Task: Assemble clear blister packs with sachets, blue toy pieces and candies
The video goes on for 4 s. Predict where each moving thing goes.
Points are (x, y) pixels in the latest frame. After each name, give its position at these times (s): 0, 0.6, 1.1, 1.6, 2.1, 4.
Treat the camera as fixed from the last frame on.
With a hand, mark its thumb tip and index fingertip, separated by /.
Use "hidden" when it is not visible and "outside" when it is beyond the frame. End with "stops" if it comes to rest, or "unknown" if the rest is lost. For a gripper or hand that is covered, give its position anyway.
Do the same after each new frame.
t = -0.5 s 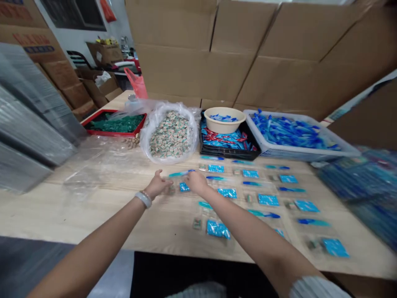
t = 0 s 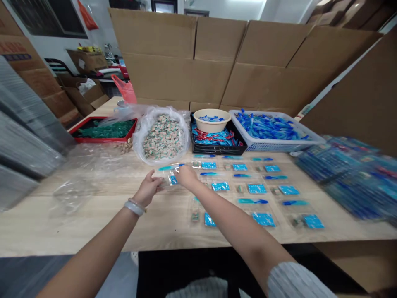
filled blister pack: (172, 175) (210, 216) (219, 188) (208, 181) (206, 158) (221, 158)
filled blister pack: (206, 215) (210, 224) hidden hidden hidden hidden
left hand: (164, 179)/(156, 170) (194, 210)/(192, 204) (209, 187)/(206, 189) (198, 173)/(195, 171) (199, 153)/(197, 151) (225, 176)/(221, 186)
right hand: (177, 173)/(181, 175) (229, 213)/(230, 213) (234, 189)/(233, 187) (223, 176)/(221, 179) unknown

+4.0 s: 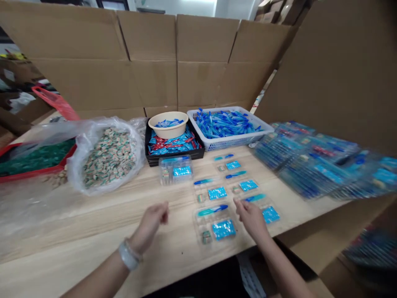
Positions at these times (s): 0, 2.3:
filled blister pack: (217, 225) (271, 216)
left hand: (169, 197)/(168, 209) (273, 214)/(262, 210)
right hand: (233, 197)/(234, 208) (284, 204)/(279, 209)

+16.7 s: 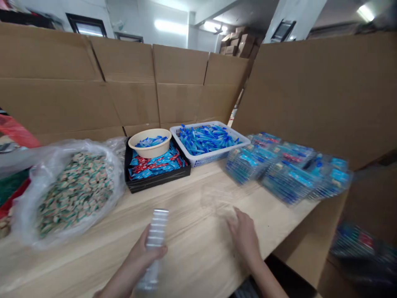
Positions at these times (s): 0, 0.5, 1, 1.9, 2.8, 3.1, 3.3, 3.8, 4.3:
stack of empty clear blister trays: (154, 244) (173, 238) (191, 231) (192, 252) (210, 186) (204, 202) (198, 215) (178, 263) (152, 243)
empty clear blister tray: (218, 201) (213, 180) (216, 181) stops
right hand: (225, 216)/(228, 209) (221, 193)/(212, 189) (200, 222)/(201, 225) (235, 228)/(235, 232) (295, 252)/(294, 263) unknown

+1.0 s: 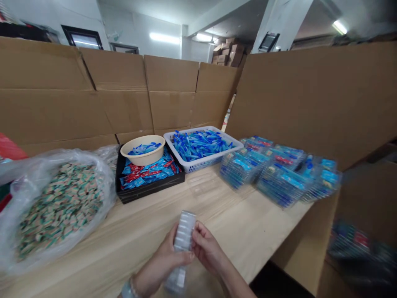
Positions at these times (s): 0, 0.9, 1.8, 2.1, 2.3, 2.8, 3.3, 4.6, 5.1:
stack of empty clear blister trays: (182, 247) (183, 272) (204, 195) (197, 213) (191, 229) (166, 291) (139, 264) hidden outside
left hand: (197, 255)/(194, 227) (201, 280)/(192, 244) (197, 182)/(202, 191) unknown
right hand: (192, 236)/(194, 238) (228, 240)/(230, 244) (292, 263)/(292, 275) unknown

